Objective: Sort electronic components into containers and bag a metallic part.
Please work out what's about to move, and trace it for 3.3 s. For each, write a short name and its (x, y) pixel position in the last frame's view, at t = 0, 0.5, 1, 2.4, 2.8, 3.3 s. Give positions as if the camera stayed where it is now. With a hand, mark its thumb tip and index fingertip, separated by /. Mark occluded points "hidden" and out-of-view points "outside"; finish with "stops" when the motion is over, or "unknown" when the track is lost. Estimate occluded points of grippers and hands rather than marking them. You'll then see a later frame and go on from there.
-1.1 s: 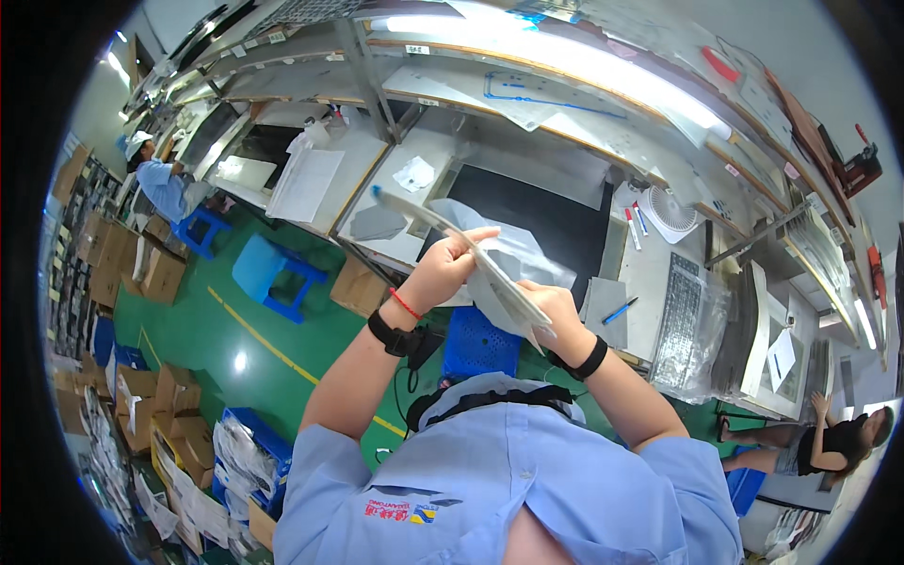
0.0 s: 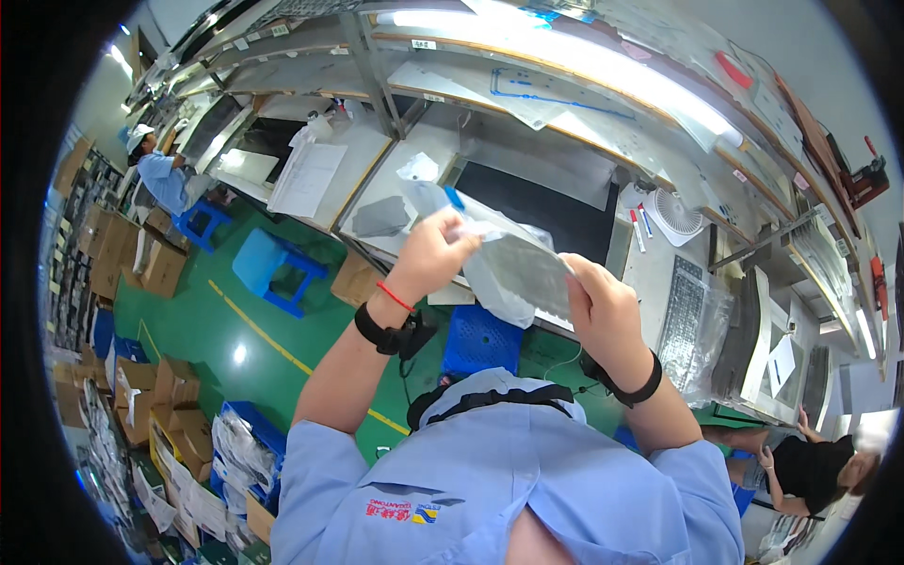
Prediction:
flat metallic part with blue tabs: (517, 264) (511, 269) (551, 276) (487, 288) (476, 288) (504, 326)
clear plastic bag: (487, 261) (475, 233) (503, 253) (491, 267) (476, 273) (503, 320)
left hand: (482, 231)/(471, 235) (476, 193)/(469, 205) (505, 187)/(506, 195) (543, 343)/(537, 336) (544, 298)/(532, 270) (500, 301)/(497, 290)
right hand: (572, 278)/(562, 262) (566, 291)/(559, 274) (602, 278)/(600, 263) (537, 316)/(539, 310) (526, 333)/(525, 322) (530, 353)/(521, 337)

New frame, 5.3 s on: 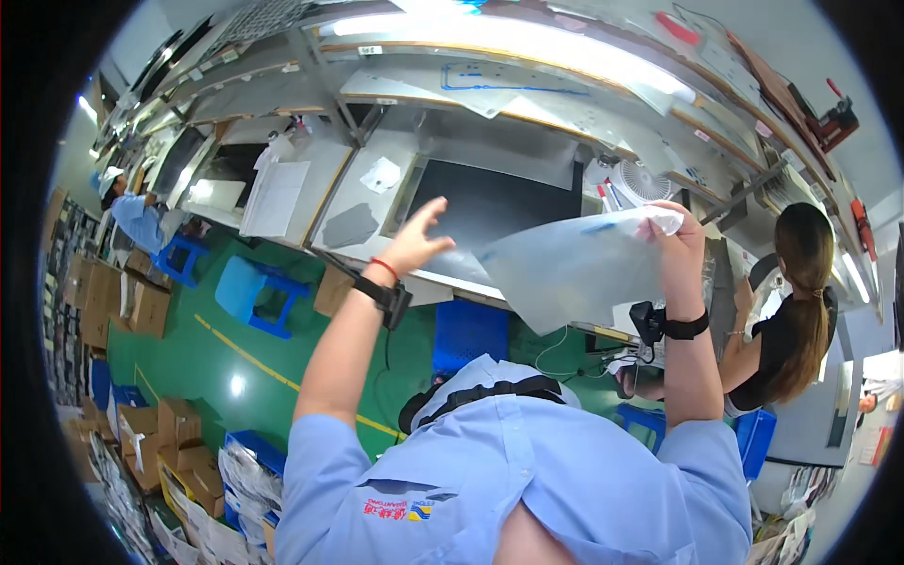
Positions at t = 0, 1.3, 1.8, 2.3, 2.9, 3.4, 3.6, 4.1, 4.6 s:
flat metallic part with blue tabs: (572, 275) (493, 228) (485, 234) (521, 251) (580, 270) (513, 272) (489, 291) (619, 308) (650, 302)
clear plastic bag: (579, 266) (496, 208) (505, 211) (530, 227) (627, 268) (519, 235) (506, 265) (638, 301) (669, 306)
left hand: (451, 244)/(442, 203) (382, 146)/(378, 148) (368, 147)/(367, 149) (466, 249)/(467, 259) (525, 242)/(541, 230) (464, 255)/(478, 242) (443, 270)/(453, 256) (534, 280)/(541, 257) (519, 295)/(517, 287)
right hand: (653, 214)/(649, 202) (630, 220)/(624, 207) (639, 178)/(625, 164) (576, 139)/(558, 134) (769, 255)/(759, 235) (574, 303)/(552, 298) (542, 338)/(531, 322) (641, 376)/(651, 365) (651, 351)/(656, 365)

